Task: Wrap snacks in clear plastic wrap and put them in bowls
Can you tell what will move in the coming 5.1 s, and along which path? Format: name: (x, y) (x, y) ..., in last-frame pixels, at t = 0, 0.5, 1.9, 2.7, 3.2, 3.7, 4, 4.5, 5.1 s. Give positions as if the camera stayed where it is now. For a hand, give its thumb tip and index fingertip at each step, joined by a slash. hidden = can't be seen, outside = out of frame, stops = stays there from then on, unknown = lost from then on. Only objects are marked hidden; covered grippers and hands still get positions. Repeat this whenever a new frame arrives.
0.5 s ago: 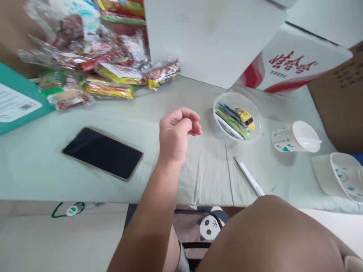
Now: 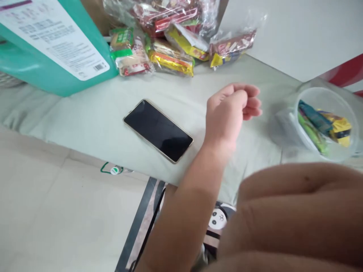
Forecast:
white utility knife: hidden hidden hidden (325, 185) outside (324, 218) (351, 212) (342, 205) (338, 198)
clear plastic wrap: (234, 45) (234, 45) (321, 190) (284, 173) (282, 183) (285, 177) (291, 173) (279, 163) (281, 159)
bunch of brown, red and yellow snack packets: (233, 48) (233, 48) (325, 188) (290, 172) (288, 178) (287, 176) (294, 171) (281, 162) (283, 159)
left hand: (242, 99)/(254, 96) (217, 101)/(216, 93) outside outside/(340, 173) (351, 198)/(327, 169) unknown

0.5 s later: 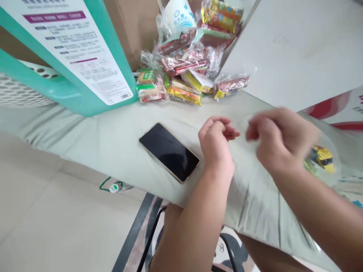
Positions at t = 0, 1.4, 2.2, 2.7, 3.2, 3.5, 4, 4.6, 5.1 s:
white utility knife: hidden hidden (326, 209) outside (330, 245) (355, 239) (345, 231) (339, 224) (353, 244)
clear plastic wrap: (233, 83) (324, 215) (286, 196) (286, 206) (287, 200) (293, 196) (280, 184) (282, 181) (279, 175)
bunch of brown, red and yellow snack packets: (231, 86) (327, 213) (292, 195) (290, 201) (289, 198) (295, 194) (282, 184) (284, 181) (281, 175)
left hand: (226, 128)/(226, 123) outside outside/(336, 197) (351, 224)/(325, 194) unknown
right hand: (208, 122)/(207, 108) outside/(340, 209) (326, 222)/(323, 218) outside (318, 241)/(314, 246) (327, 231)/(329, 245) (337, 227)/(323, 220) (336, 230)/(310, 207) (348, 235)/(322, 226)

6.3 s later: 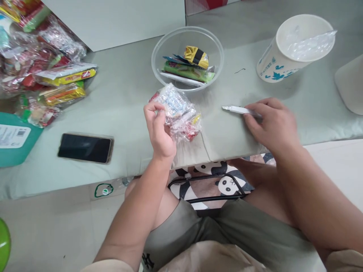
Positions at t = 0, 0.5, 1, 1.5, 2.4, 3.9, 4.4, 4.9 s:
white utility knife: (243, 111) (249, 119) stops
clear plastic wrap: (178, 113) (195, 120) (189, 126) (215, 142) (214, 128) (202, 122) (180, 135) (172, 129)
bunch of brown, red and yellow snack packets: (176, 112) (194, 116) (189, 117) (215, 131) (215, 129) (205, 124) (201, 122) (194, 126)
left hand: (162, 111)/(163, 112) (197, 137)/(191, 120) (197, 126)/(174, 104) (217, 147)/(211, 110) (211, 147)/(211, 109) (186, 122)/(184, 129) (153, 117)/(156, 122) (143, 122)/(148, 131)
right hand: (245, 115)/(243, 110) (211, 152)/(209, 151) (216, 166)/(223, 169) (230, 129)/(227, 132) (240, 112)/(240, 112) (206, 153)/(196, 151) (203, 133)/(202, 111) (195, 132)/(199, 110)

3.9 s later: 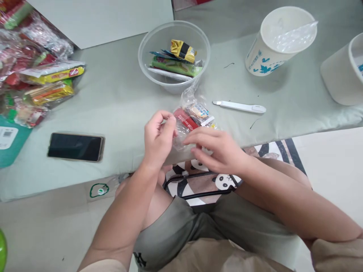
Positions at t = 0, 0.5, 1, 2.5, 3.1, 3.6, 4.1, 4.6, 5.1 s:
clear plastic wrap: (191, 117) (169, 131) (159, 124) (156, 111) (156, 111) (156, 111) (174, 128) (186, 130) (188, 125)
bunch of brown, red and yellow snack packets: (193, 119) (191, 117) (183, 121) (182, 131) (181, 128) (180, 126) (185, 121) (207, 109) (238, 69)
left hand: (174, 117)/(173, 124) (137, 111)/(144, 118) (124, 115)/(134, 126) (169, 125)/(172, 122) (169, 130)/(175, 126) (172, 138)/(173, 140) (166, 142)/(171, 138) (167, 137)/(171, 121) (172, 123)/(165, 101)
right hand: (194, 147)/(184, 145) (193, 128)/(192, 107) (185, 127)/(189, 105) (189, 130)/(185, 128) (180, 148)/(184, 121) (183, 141)/(182, 119) (190, 135)/(184, 114) (212, 124)/(206, 102) (236, 98)/(237, 57)

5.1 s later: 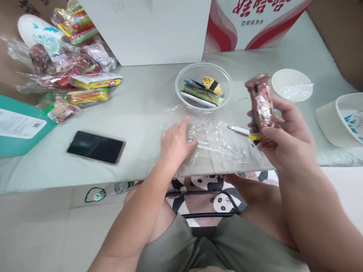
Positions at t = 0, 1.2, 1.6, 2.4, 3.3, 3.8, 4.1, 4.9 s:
clear plastic wrap: (207, 141) (207, 141) (207, 141) (195, 153) (200, 129) (192, 132) (192, 131) (208, 127)
bunch of brown, red and yellow snack packets: (261, 107) (187, 90) (190, 91) (198, 92) stops
left hand: (192, 138)/(188, 118) (192, 139)/(190, 120) (193, 139)/(190, 120) (172, 118)/(166, 114) (185, 100)/(170, 105) (158, 105)/(157, 111) (161, 107)/(157, 111) (164, 108)/(153, 100)
right hand: (257, 127)/(261, 99) (175, 87)/(173, 81) (181, 88)/(190, 87) (216, 159)/(208, 160) (234, 143)/(244, 118) (238, 136)/(241, 120) (234, 142)/(233, 127) (246, 139)/(253, 125)

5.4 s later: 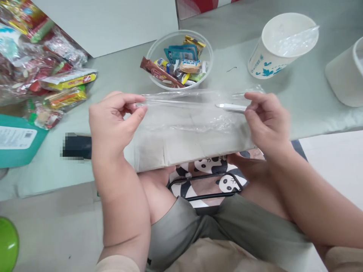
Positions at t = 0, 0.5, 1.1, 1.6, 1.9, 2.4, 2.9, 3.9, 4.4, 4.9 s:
clear plastic wrap: (194, 109) (194, 118) (194, 113) (195, 110) (196, 117) (189, 113) (190, 112) (192, 147) (224, 111) (208, 125)
left hand: (146, 107)/(144, 99) (134, 91)/(135, 102) (160, 107)/(152, 105) (156, 106)/(151, 105) (136, 96)/(142, 108) (157, 111)/(143, 95) (138, 93)/(138, 103) (174, 109)/(176, 108) (198, 131)/(191, 137) (208, 113)/(212, 132)
right hand: (243, 111)/(241, 99) (247, 109)/(249, 111) (228, 118)/(235, 113) (237, 112)/(245, 108) (256, 100)/(251, 115) (225, 123)/(234, 115) unknown

